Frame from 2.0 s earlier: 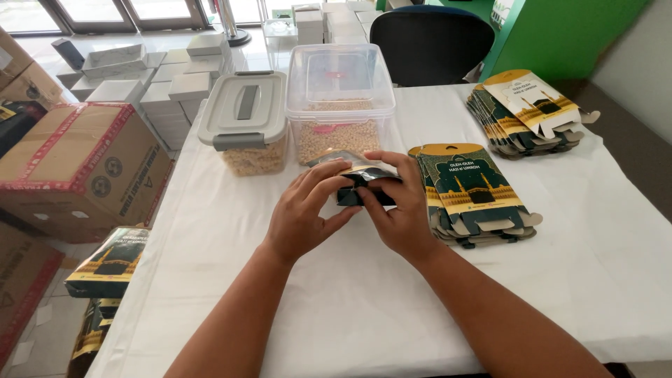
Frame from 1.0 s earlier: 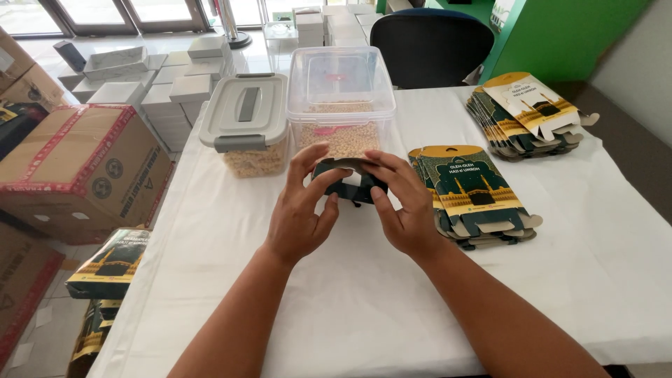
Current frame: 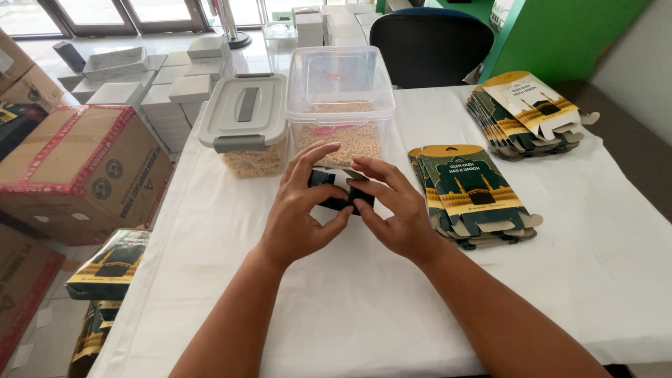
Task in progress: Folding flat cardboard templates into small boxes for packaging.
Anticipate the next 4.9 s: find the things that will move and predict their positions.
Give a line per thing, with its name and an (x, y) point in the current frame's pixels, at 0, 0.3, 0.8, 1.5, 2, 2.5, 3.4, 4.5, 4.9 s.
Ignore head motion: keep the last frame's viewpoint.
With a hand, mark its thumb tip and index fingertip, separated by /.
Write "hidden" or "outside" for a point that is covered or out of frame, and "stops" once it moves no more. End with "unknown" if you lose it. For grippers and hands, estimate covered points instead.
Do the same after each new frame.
green and gold cardboard box: (341, 187) (335, 180) (342, 173) (337, 182) (364, 201) (360, 191) (357, 187) (350, 193) (350, 193)
left hand: (353, 207)/(347, 201) (344, 193)/(339, 188) (333, 182)/(322, 159) (322, 179)/(290, 142) (375, 248)/(362, 195) (369, 226)/(354, 191) (372, 226)/(352, 186) (354, 224)/(337, 185) (354, 225)/(338, 187)
right hand: (353, 200)/(348, 182) (349, 205)/(348, 179) (370, 180)/(371, 158) (346, 215)/(366, 172) (398, 212)/(375, 175) (362, 198)/(382, 152) (366, 195)/(381, 153) (356, 219)/(367, 177) (356, 217)/(368, 182)

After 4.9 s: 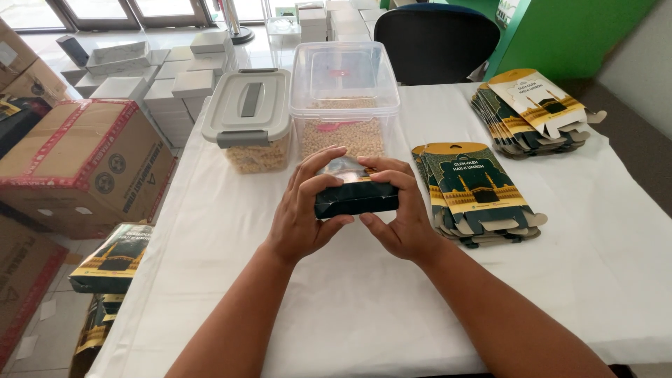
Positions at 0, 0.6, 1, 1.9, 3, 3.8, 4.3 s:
green and gold cardboard box: (354, 190) (354, 186) (344, 143) (340, 182) (347, 188) stops
left hand: (358, 223)/(341, 184) (349, 199)/(342, 166) (294, 161)/(289, 144) (361, 203)/(297, 131) (353, 199)/(320, 140) (344, 192)/(334, 180) (339, 187)/(332, 174)
right hand: (359, 214)/(372, 179) (350, 210)/(380, 164) (369, 180)/(406, 137) (375, 175)/(359, 160) (375, 185)/(375, 175) (367, 189)/(373, 160) (368, 186)/(376, 158)

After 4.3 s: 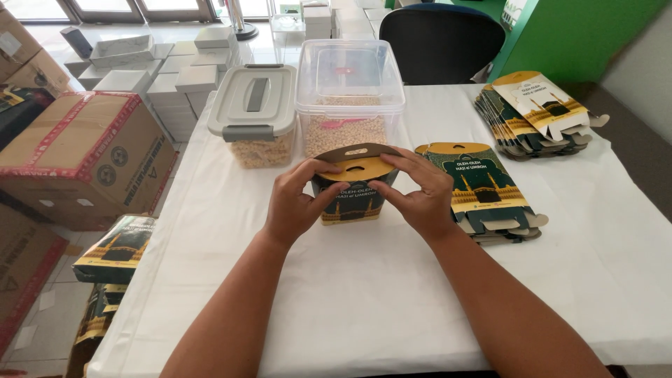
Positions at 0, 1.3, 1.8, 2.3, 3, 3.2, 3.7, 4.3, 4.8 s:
green and gold cardboard box: (353, 187) (353, 193) (348, 181) (347, 166) (139, 202) outside (95, 343) hidden hidden
left hand: (345, 183)/(338, 170) (337, 168)/(329, 177) (327, 166)/(306, 120) (342, 189)/(308, 137) (135, 232)/(86, 194) outside (76, 333)/(88, 314) (25, 249)/(29, 236) (354, 207)/(360, 185)
right hand: (373, 183)/(382, 155) (384, 181)/(381, 163) (378, 174)/(387, 132) (367, 186)/(390, 140) (349, 220)/(348, 212) (349, 222)/(347, 213) (350, 221)/(346, 213) (347, 221)/(348, 209) (460, 188)/(462, 184)

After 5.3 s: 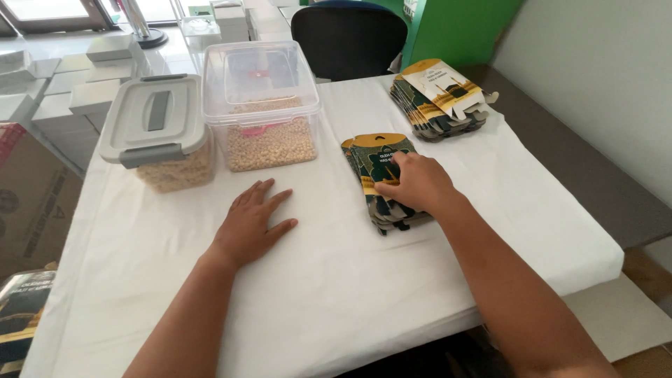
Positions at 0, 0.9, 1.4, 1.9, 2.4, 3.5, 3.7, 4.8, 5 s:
green and gold cardboard box: (395, 176) (266, 189) (275, 166) (266, 173) (281, 182) (281, 191) (282, 189) (273, 183) (274, 182)
left hand: (293, 219)/(289, 194) (247, 188)/(249, 182) (278, 198)/(245, 158) (283, 208)/(229, 151) (301, 224)/(230, 149) (274, 203)/(268, 180) (270, 200)/(270, 188) (249, 184)/(246, 162) (259, 191)/(272, 170)
right hand: (375, 185)/(395, 166) (280, 175)/(286, 180) (302, 174)/(291, 153) (297, 185)/(309, 130) (302, 189)/(303, 160) (296, 198)/(284, 191) (297, 194)/(285, 190) (317, 182)/(298, 153) (293, 208)/(309, 164)

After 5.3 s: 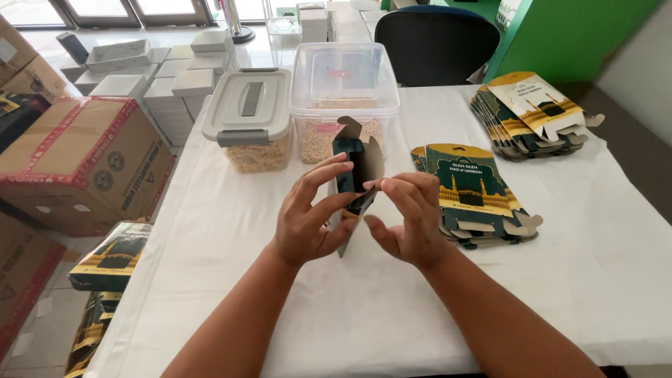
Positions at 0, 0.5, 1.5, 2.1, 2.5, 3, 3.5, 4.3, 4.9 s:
green and gold cardboard box: (355, 187) (354, 185) (347, 178) (359, 177) (353, 181) (351, 178) (352, 170) (362, 178) (362, 176)
left hand: (359, 220)/(360, 197) (356, 218)/(352, 205) (322, 180)/(301, 133) (369, 217)/(360, 190) (361, 219)/(365, 203) (357, 213)/(354, 207) (359, 210)/(333, 184) (347, 189)/(342, 171) (360, 202)/(355, 187)
right hand: (360, 224)/(380, 185) (362, 211)/(363, 201) (360, 205)/(383, 184) (366, 213)/(364, 185) (367, 213)/(373, 201) (364, 210)/(356, 202) (363, 210)/(353, 189) (369, 188)/(372, 176) (365, 187)/(370, 197)

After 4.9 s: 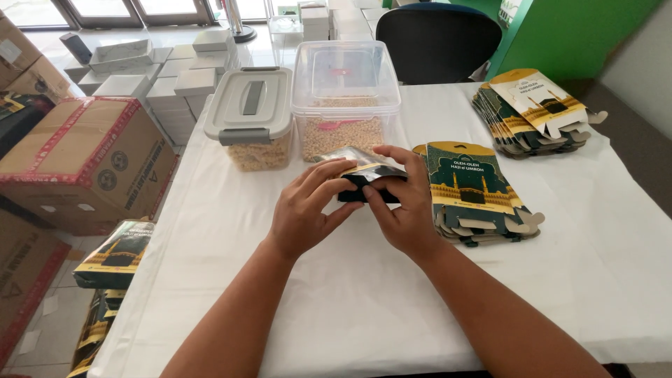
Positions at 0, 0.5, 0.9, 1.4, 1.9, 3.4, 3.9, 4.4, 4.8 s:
green and gold cardboard box: (362, 174) (362, 175) (354, 178) (351, 184) (349, 183) (341, 169) (350, 185) (365, 193) (364, 191)
left hand: (361, 200)/(356, 185) (360, 201)/(357, 186) (337, 187)/(356, 177) (346, 196)/(356, 188) (354, 202)/(355, 191) (330, 173)/(284, 138) (369, 228)/(346, 173) (377, 236)/(362, 195) (371, 230)/(358, 191)
right hand: (365, 186)/(370, 195) (368, 186)/(374, 199) (388, 184)/(365, 162) (363, 190)/(363, 181) (357, 193)/(356, 184) (362, 191)/(388, 158) (373, 233)/(363, 193) (374, 211)/(400, 142) (360, 202)/(380, 148)

